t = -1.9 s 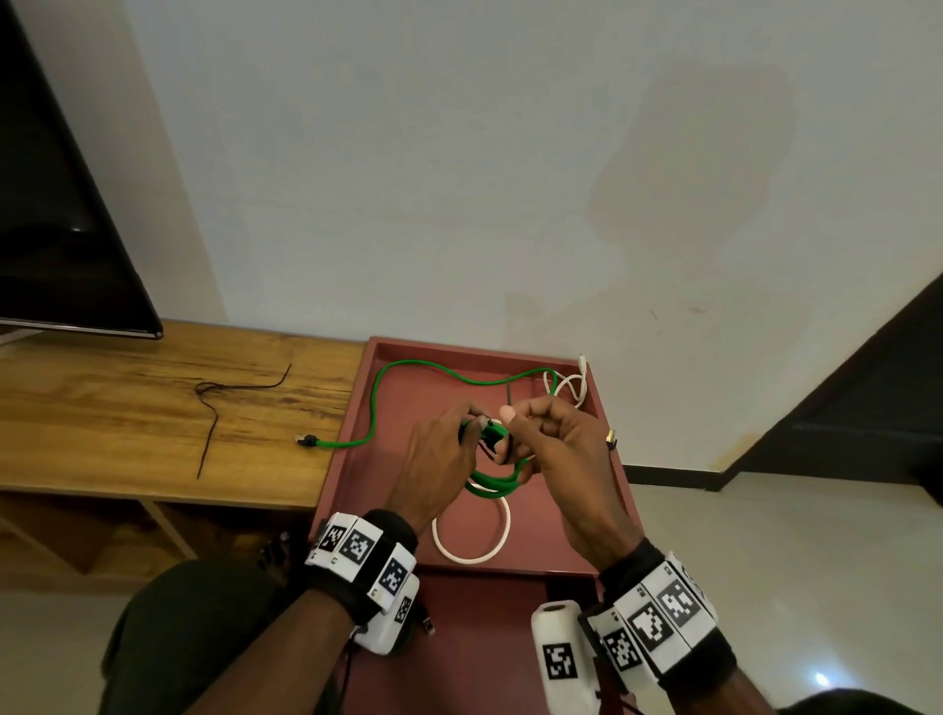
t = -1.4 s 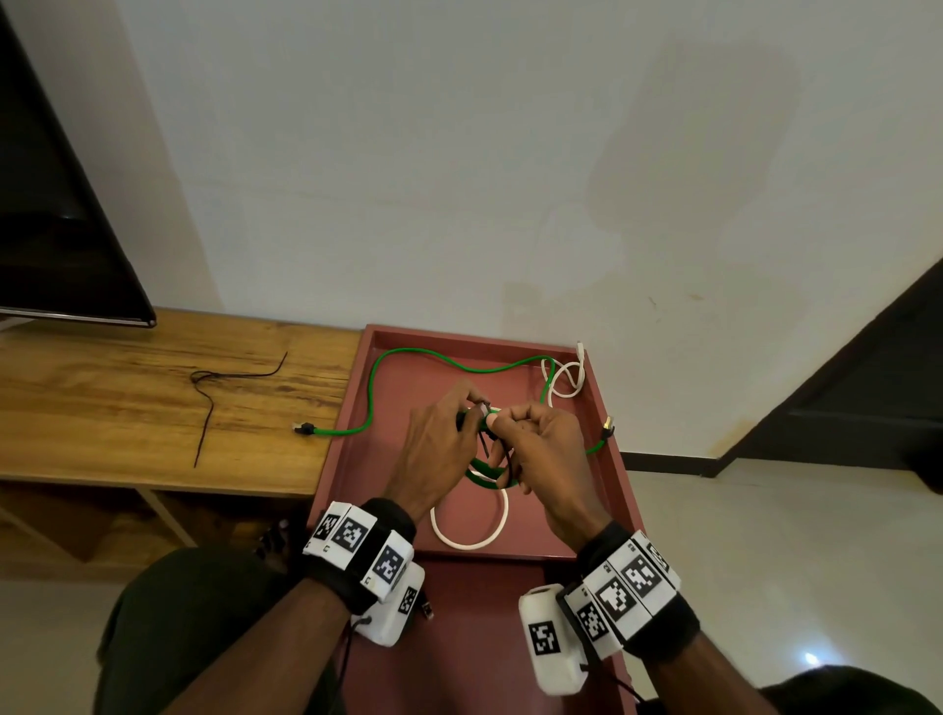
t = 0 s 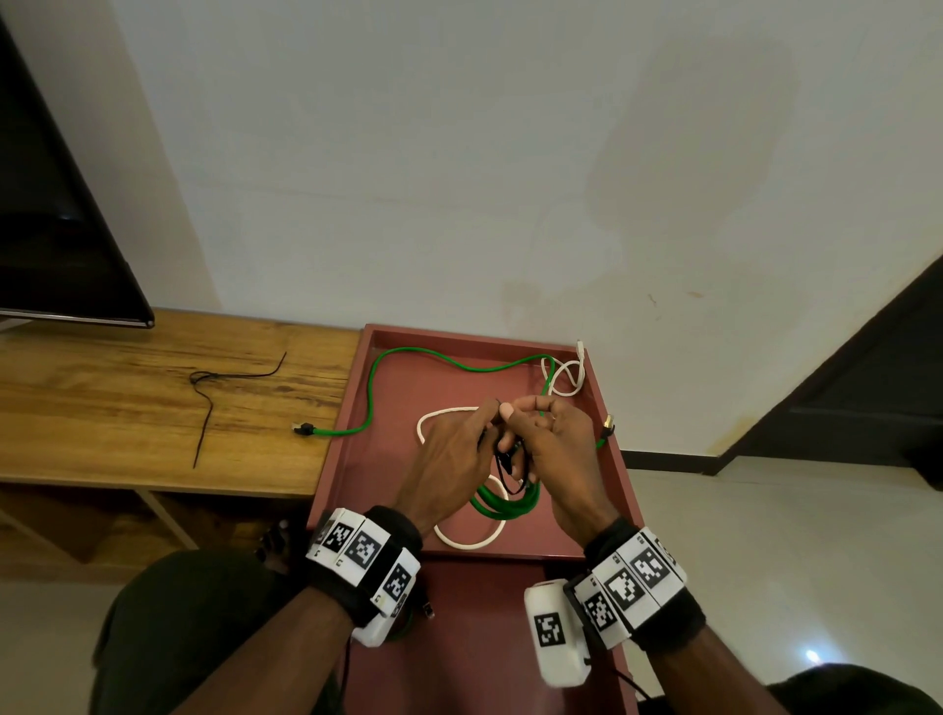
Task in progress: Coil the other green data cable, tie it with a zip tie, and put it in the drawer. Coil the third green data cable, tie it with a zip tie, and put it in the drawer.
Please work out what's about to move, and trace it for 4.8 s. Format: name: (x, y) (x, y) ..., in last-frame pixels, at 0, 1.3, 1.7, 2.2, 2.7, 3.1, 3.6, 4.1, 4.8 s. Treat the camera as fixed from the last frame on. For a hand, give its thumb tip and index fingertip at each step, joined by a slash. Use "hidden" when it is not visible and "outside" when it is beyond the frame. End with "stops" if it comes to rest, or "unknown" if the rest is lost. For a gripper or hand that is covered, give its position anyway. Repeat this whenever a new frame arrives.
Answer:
green data cable: (504, 494) (530, 529) (519, 516) (548, 534) (557, 535) (545, 537) (523, 565) (503, 590) (494, 586)
black zip tie: (507, 457) (549, 448) (545, 440) (558, 459) (562, 458) (549, 458) (495, 462) (506, 489) hidden
left hand: (499, 420)/(496, 438) (543, 466)/(547, 464) (519, 484)/(505, 496) (559, 506)/(556, 489) (562, 511)/(565, 479) (549, 501)/(538, 508) (500, 511)/(499, 535) (510, 555)/(489, 576) (491, 492)/(466, 512)
right hand: (511, 405)/(513, 414) (545, 410)/(535, 422) (567, 398)/(558, 406) (559, 415)/(554, 412) (562, 397)/(557, 405) (558, 394)/(556, 401) (495, 486)/(490, 512) (508, 565)/(518, 577) (514, 584)/(531, 595)

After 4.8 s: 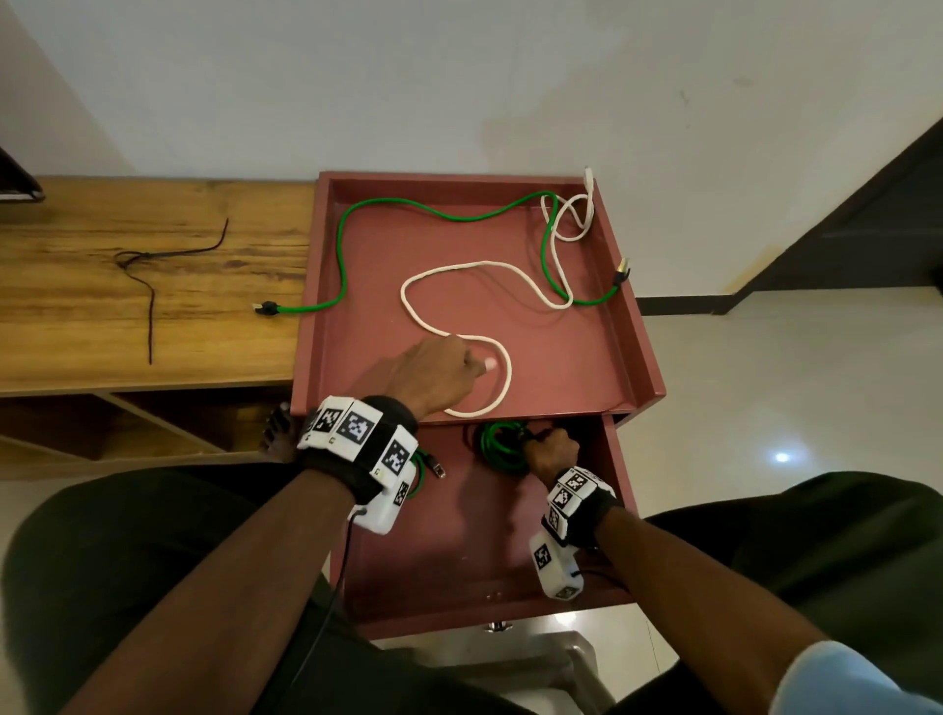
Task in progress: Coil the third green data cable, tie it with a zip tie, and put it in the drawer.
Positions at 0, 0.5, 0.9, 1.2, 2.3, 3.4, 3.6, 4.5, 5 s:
green data cable: (423, 208) (423, 208) (423, 208) (423, 208) (442, 195) (433, 229) (439, 237) (467, 238) (534, 242)
left hand: (491, 359)/(465, 382) (546, 341)/(517, 355) (573, 319)/(537, 331) (574, 310)/(543, 318) (547, 283)/(524, 263) (520, 255)/(543, 243) (564, 265)/(573, 295) (526, 300)/(557, 287) (505, 228)/(529, 208)
right hand: (522, 442)/(539, 449) (534, 382)/(548, 405) (600, 310)/(595, 306) (584, 292)/(587, 296) (592, 177)/(585, 170) (546, 272)/(553, 325) (596, 190)/(578, 231) (567, 266)/(571, 270) (569, 181)/(593, 258)

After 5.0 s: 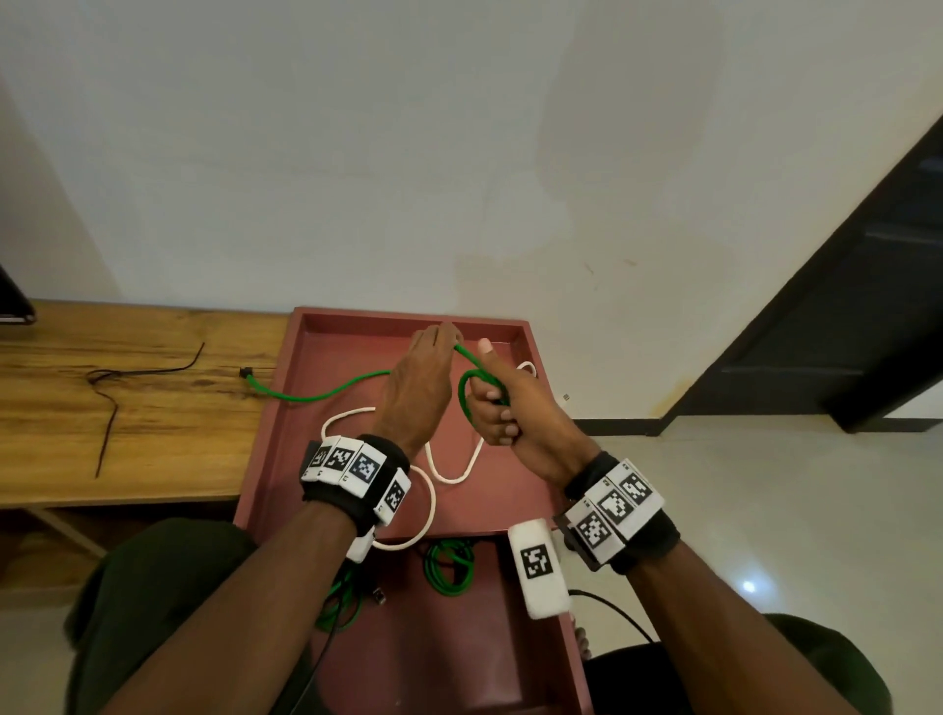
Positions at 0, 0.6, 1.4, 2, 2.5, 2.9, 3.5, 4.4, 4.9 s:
green data cable: (469, 374) (481, 349) (453, 369) (510, 340) (537, 337) (503, 392) (552, 340) (511, 438) (490, 441)
left hand: (441, 365)/(460, 350) (468, 398)/(466, 401) (404, 358)/(429, 343) (461, 395)/(468, 400) (467, 403)/(489, 401) (476, 378)/(492, 376) (498, 399)/(496, 404) (510, 394)/(498, 419) (484, 383)/(473, 424)
right hand: (484, 337)/(503, 393) (523, 276)/(498, 299) (478, 376)/(493, 412) (543, 277)/(533, 341) (517, 328)/(522, 367) (506, 341)/(509, 409) (578, 278)/(571, 326) (505, 349)/(518, 437) (466, 357)/(486, 422)

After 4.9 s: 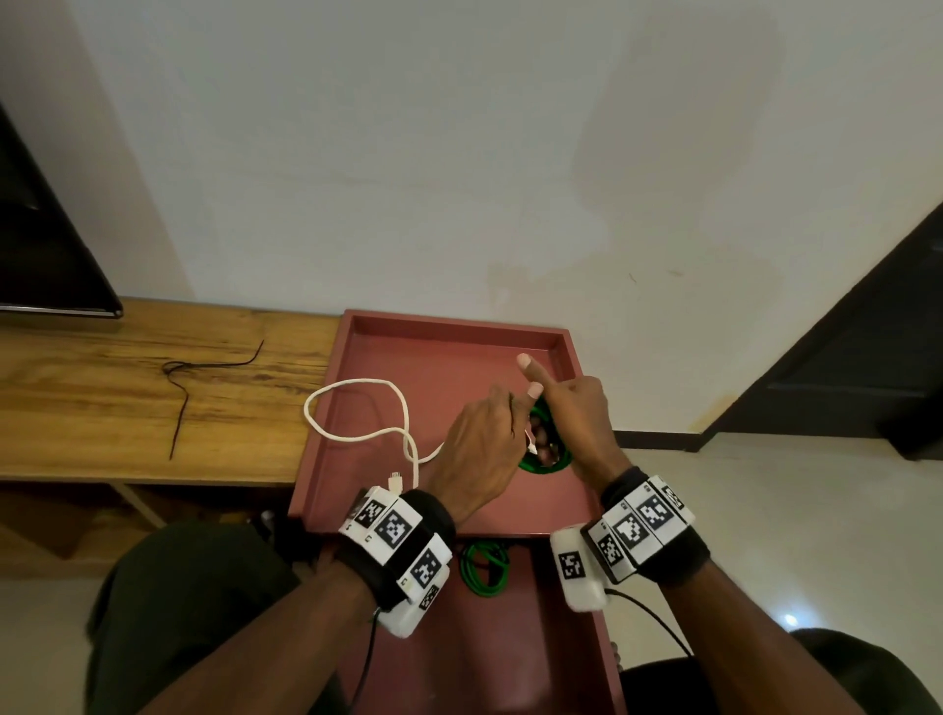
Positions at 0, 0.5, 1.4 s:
green data cable: (542, 439) (483, 437) (122, 413)
black zip tie: (186, 400) (186, 400) (146, 368)
left hand: (535, 384)/(522, 424) (480, 394)/(476, 416) (77, 370)/(95, 405)
right hand: (517, 360)/(532, 424) (504, 375)/(505, 422) (171, 395)/(203, 398)

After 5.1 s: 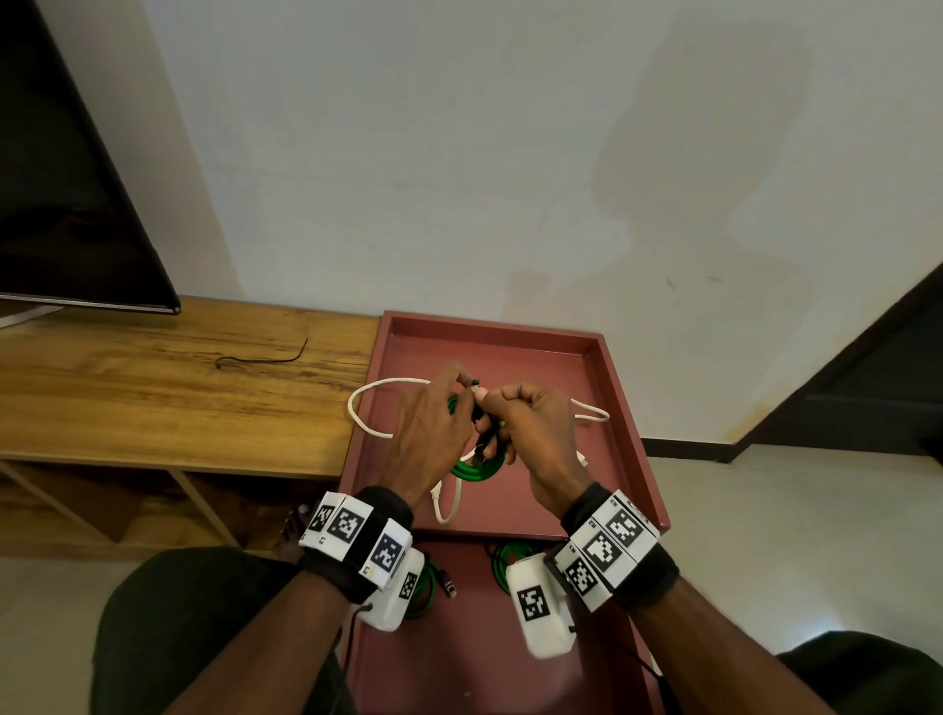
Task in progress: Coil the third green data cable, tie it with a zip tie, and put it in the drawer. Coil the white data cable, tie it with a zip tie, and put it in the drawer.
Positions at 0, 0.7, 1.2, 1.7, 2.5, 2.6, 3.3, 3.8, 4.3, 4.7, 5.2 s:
green data cable: (476, 447) (484, 457) (489, 467) (520, 484) hidden hidden (507, 567) (419, 672) (405, 671) stops
black zip tie: (483, 414) (490, 420) (504, 400) (552, 398) (532, 421) (538, 422) (500, 460) hidden hidden hidden hidden
white data cable: (395, 380) (395, 380) (395, 380) (395, 380) (395, 380) (395, 380) (395, 380) (395, 380) (395, 380) (439, 445) (476, 394)
left hand: (470, 386)/(476, 389) (490, 396)/(493, 409) (496, 413)/(501, 423) (538, 434)/(536, 444) (504, 478)/(507, 469) (520, 481)/(522, 469) (504, 495)/(481, 526) (407, 429)/(402, 458) (400, 435)/(396, 450) (404, 443)/(398, 441) (467, 381)/(479, 383)
right hand: (484, 392)/(482, 414) (494, 378)/(497, 395) (506, 388)/(505, 412) (552, 386)/(542, 392) (530, 441)/(520, 449) (537, 448)/(526, 453) (510, 541)/(525, 560) (413, 633)/(432, 635) (421, 542)/(433, 559) (431, 512)/(428, 503) (481, 412)/(483, 460)

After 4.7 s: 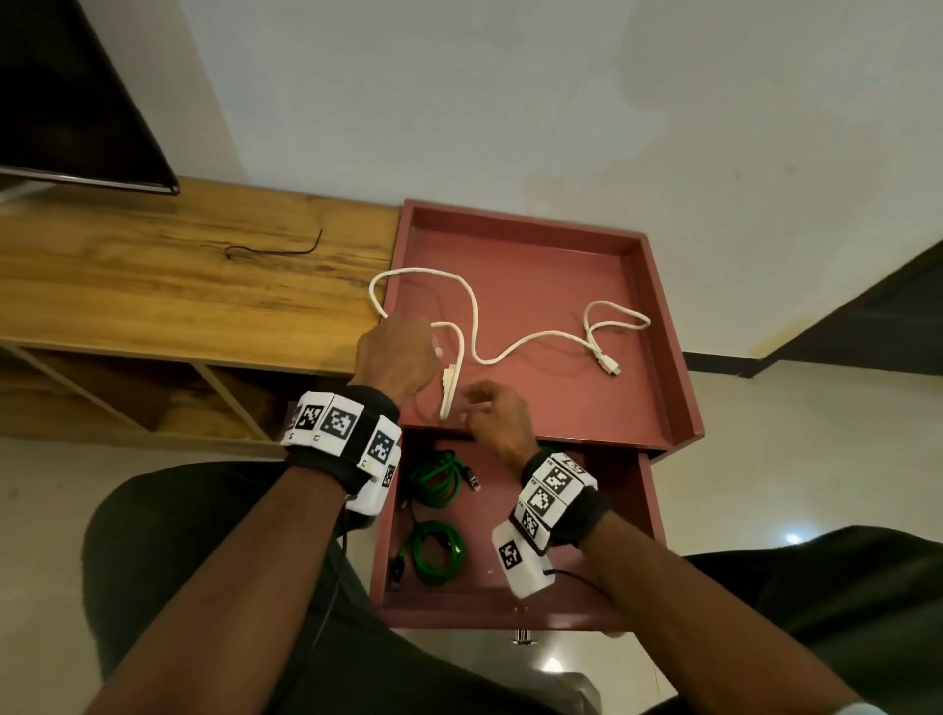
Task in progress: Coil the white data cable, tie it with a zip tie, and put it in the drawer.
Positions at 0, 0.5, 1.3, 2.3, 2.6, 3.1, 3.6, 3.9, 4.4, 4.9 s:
white data cable: (474, 345) (522, 288) (629, 346) (602, 311) (639, 289) (589, 318) (603, 295) (630, 260) (631, 291) (611, 327)
left hand: (436, 342)/(428, 341) (510, 274)/(523, 278) (632, 362)/(605, 362) (569, 278)/(577, 289) (625, 307)/(638, 342) (572, 301)/(557, 308) (570, 293)/(567, 310) (611, 298)/(613, 329) (642, 328)/(632, 369) (607, 278)/(585, 316)
right hand: (462, 413)/(458, 404) (531, 307)/(531, 360) (664, 253)/(641, 281) (640, 242)/(631, 282) (699, 181)/(681, 202) (605, 299)/(631, 365) (657, 235)/(679, 306) (671, 179)/(660, 205) (622, 263)/(622, 308) (651, 263)/(667, 332)

